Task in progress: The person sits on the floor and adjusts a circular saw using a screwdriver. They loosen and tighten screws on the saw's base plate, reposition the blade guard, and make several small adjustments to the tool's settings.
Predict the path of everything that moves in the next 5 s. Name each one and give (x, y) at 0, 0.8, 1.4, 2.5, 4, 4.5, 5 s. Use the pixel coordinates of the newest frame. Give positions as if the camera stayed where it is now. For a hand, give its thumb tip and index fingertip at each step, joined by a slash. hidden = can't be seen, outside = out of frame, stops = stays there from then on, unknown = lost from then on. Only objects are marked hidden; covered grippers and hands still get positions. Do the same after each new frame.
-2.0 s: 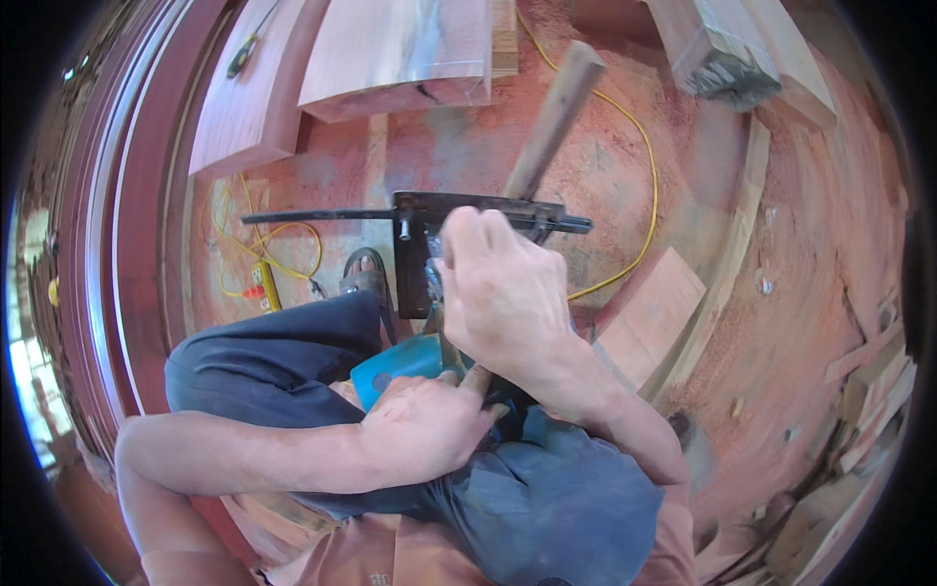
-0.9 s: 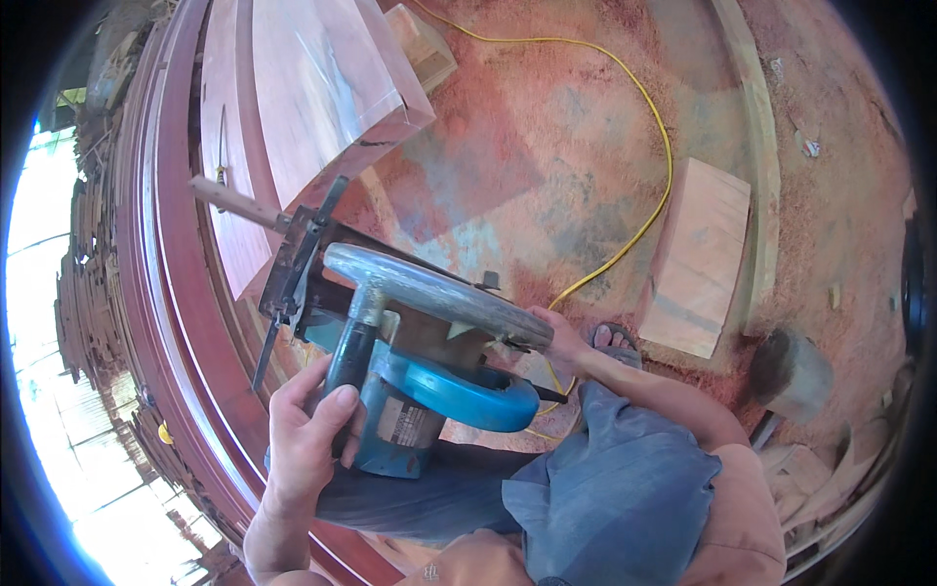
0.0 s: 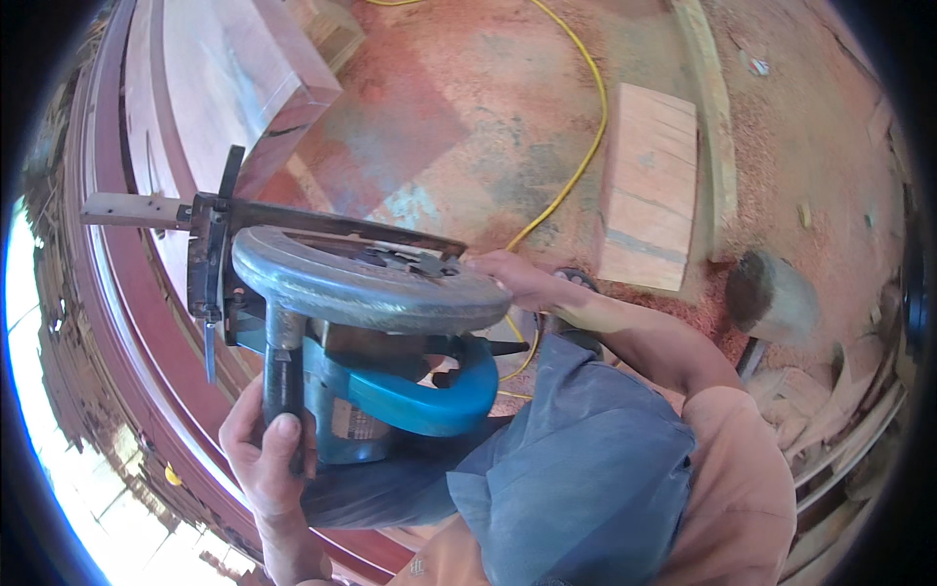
teal circular saw: (359, 330) (333, 309) (367, 312) (388, 195) (355, 180) stops
left hand: (283, 417)/(289, 366) (240, 375)/(265, 349) (283, 392)/(293, 336) (370, 257)/(354, 210) (373, 480)/(337, 454) (328, 480)/(326, 450) (192, 268)/(185, 262)
right hand: (468, 269)/(456, 275) (453, 250)/(443, 257) (474, 272)/(457, 267) (506, 225)/(519, 163) (503, 171)/(507, 112) (564, 79)/(557, 42) (478, 69)/(462, 59)

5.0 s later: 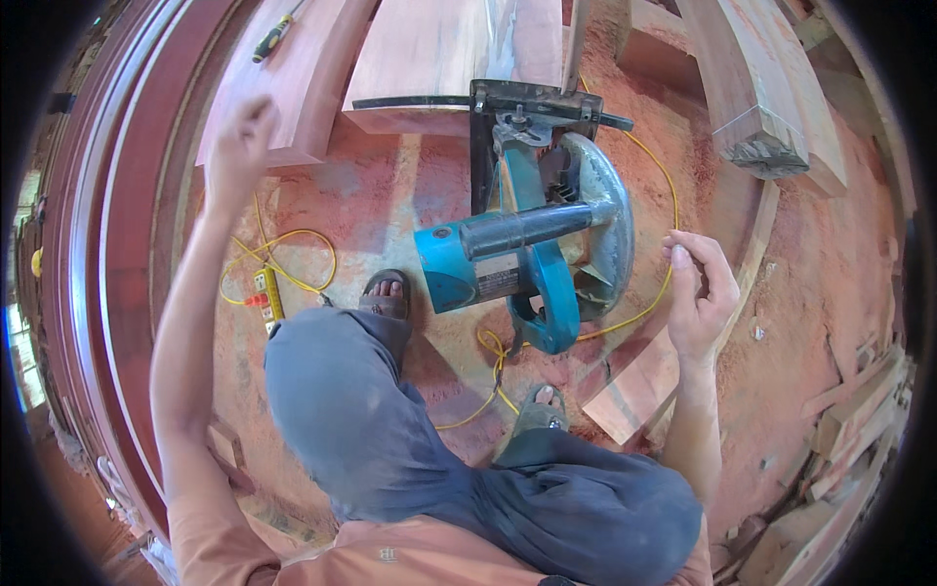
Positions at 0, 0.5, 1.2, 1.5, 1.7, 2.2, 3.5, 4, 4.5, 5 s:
teal circular saw: (534, 223) (525, 208) (519, 211) (522, 207) (530, 202) (558, 195) (531, 203) stops
long screwdriver with yellow and black handle: (284, 21) (284, 21) (293, 12) (294, 12) (295, 12) outside (482, 317) (447, 302) (404, 292) (375, 298)
left hand: (268, 117)/(262, 103) (281, 31)/(268, 30) (282, 26)/(271, 24) (282, 26)/(271, 28) (279, 25)/(271, 27) outside (459, 107)/(466, 97) (456, 108)/(460, 99) (449, 104)/(447, 98) (435, 102)/(430, 100)
right hand: (676, 252)/(674, 238) (520, 300)/(516, 232) (505, 298)/(498, 243) (491, 284)/(492, 239) (481, 279)/(488, 233) (473, 287)/(478, 229) (425, 435)/(488, 366) (402, 414)/(470, 345) (397, 414)/(454, 342) (414, 425)/(441, 352)

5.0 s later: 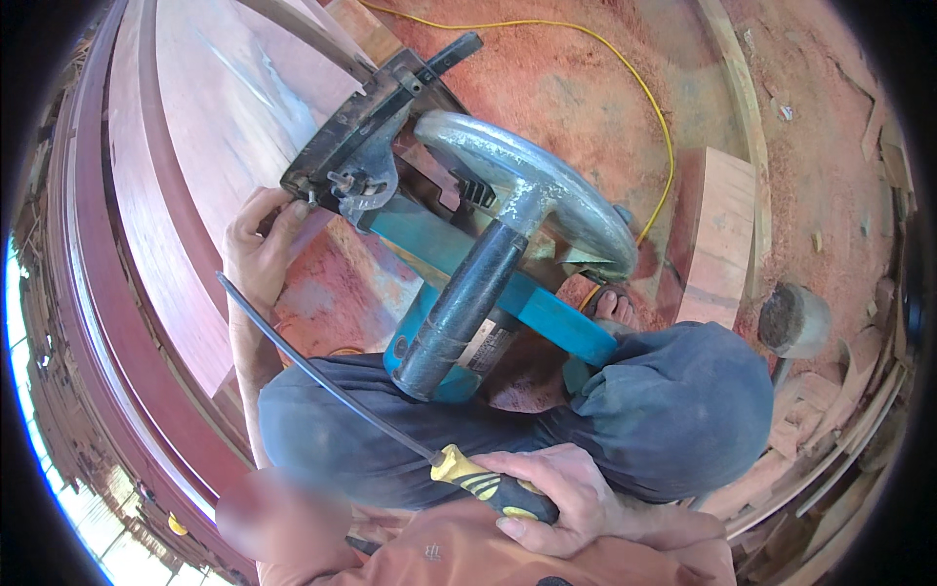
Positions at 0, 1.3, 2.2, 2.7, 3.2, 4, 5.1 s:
long screwdriver with yellow and black handle: (403, 439) (459, 387) (463, 367) (464, 370) (462, 368) (440, 381) (450, 381)
left hand: (298, 207)/(294, 205) (325, 188)/(327, 179) (327, 194)/(326, 181) (325, 192)/(324, 180) (338, 192)/(325, 184) (337, 191)/(326, 185) (339, 197)/(326, 192)
right hand: (501, 526)/(485, 452) (506, 532)/(512, 449) (502, 515)/(512, 433) (501, 517)/(509, 435) (500, 517)/(509, 434) (438, 525)/(495, 440) (467, 519)/(473, 444)

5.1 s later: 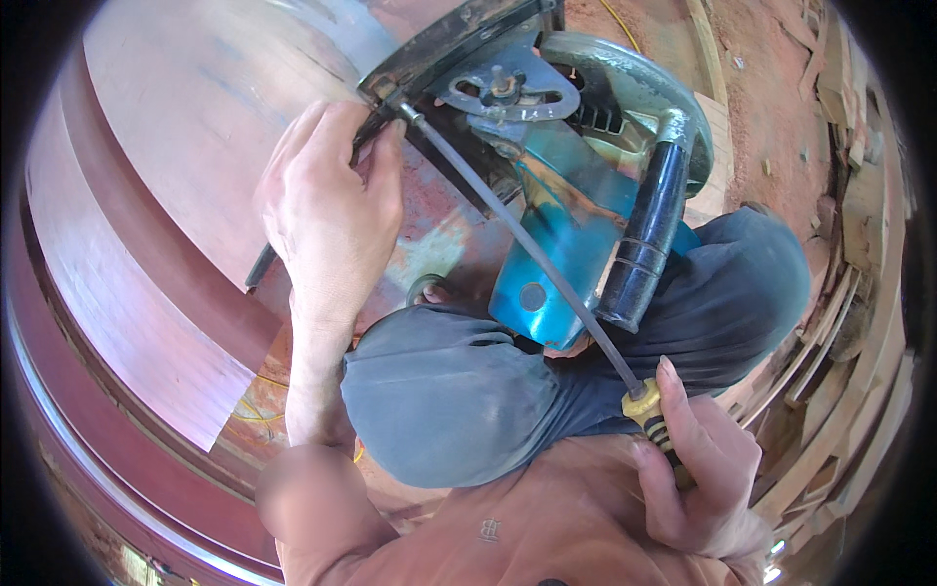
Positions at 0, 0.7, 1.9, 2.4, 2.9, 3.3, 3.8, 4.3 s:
long screwdriver with yellow and black handle: (589, 322) (611, 313) (649, 276) (653, 271) (655, 267) (656, 267) (648, 270) (620, 297)
left hand: (386, 130)/(368, 126) (389, 117)/(367, 113) (383, 114)/(357, 111) (375, 119)/(358, 109) stops
right hand: (644, 451)/(664, 366) (663, 475)/(688, 355) (729, 392)/(740, 336) (736, 388)/(745, 325) (742, 385)/(747, 322) (741, 380)/(746, 327) (731, 389)/(739, 331) (715, 396)/(705, 332)

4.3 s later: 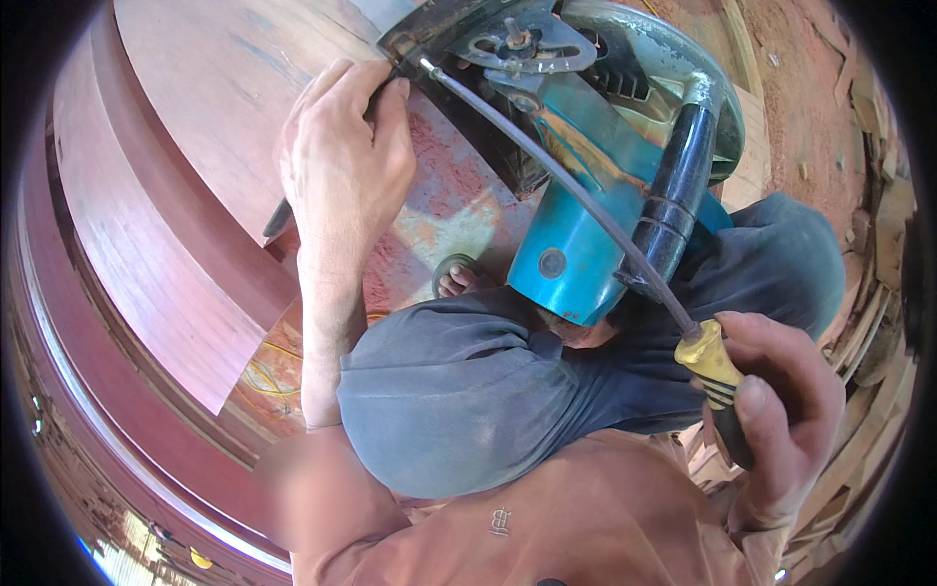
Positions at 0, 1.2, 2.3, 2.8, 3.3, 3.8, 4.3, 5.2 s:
long screwdriver with yellow and black handle: (644, 270) (637, 270) (629, 286) (635, 275) (640, 288) (638, 274) (642, 284) (784, 320)
left hand: (395, 83)/(388, 78) (396, 87)/(392, 82) (412, 97)/(391, 78) (411, 94)/(393, 83) (409, 86)/(394, 80) (404, 92)/(396, 86) (397, 89)/(386, 86) (356, 120)/(390, 147)
right hand: (744, 386)/(735, 315) (686, 426)/(707, 325) (686, 412)/(698, 330) (688, 412)/(699, 325) (681, 435)/(695, 367) (721, 461)/(715, 334) (705, 441)/(706, 323) (720, 407)/(771, 336)

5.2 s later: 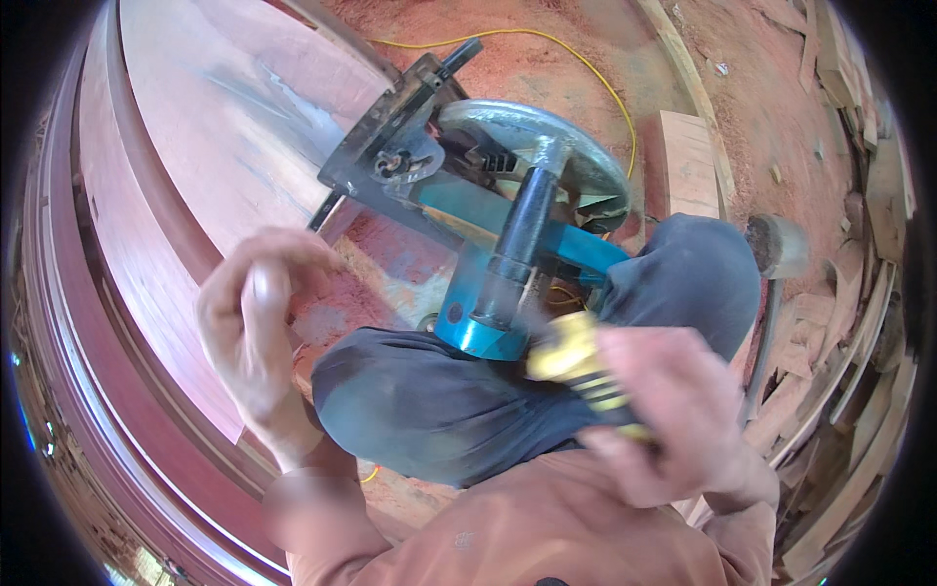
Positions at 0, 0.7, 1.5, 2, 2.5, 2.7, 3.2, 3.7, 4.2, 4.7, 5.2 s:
teal circular saw: (490, 212) (490, 212) (491, 225) (492, 226) (485, 247) (523, 230) (479, 269) (497, 236) (454, 213) (487, 234) (500, 188)
long screwdriver with yellow and black handle: (534, 325) (175, 360) (193, 332) stops
left hand: (285, 248)/(316, 251) (156, 320)/(159, 338) (250, 324)/(245, 304) (476, 312)/(421, 244) (630, 147)/(577, 171) (632, 202)/(574, 221) (646, 132)/(594, 167) (552, 77)/(514, 107) (632, 253)/(614, 201) (462, 233)/(423, 207) (530, 294)/(481, 260)
right hand: (600, 417)/(589, 344) (652, 215)/(643, 208) (585, 301)/(566, 262) (569, 317)/(544, 279) (552, 340)/(521, 302) (548, 343)/(514, 299) (551, 342)/(518, 305) (553, 331)/(531, 289) (551, 346)/(520, 308) (557, 348)/(532, 293) (572, 324)/(559, 287)

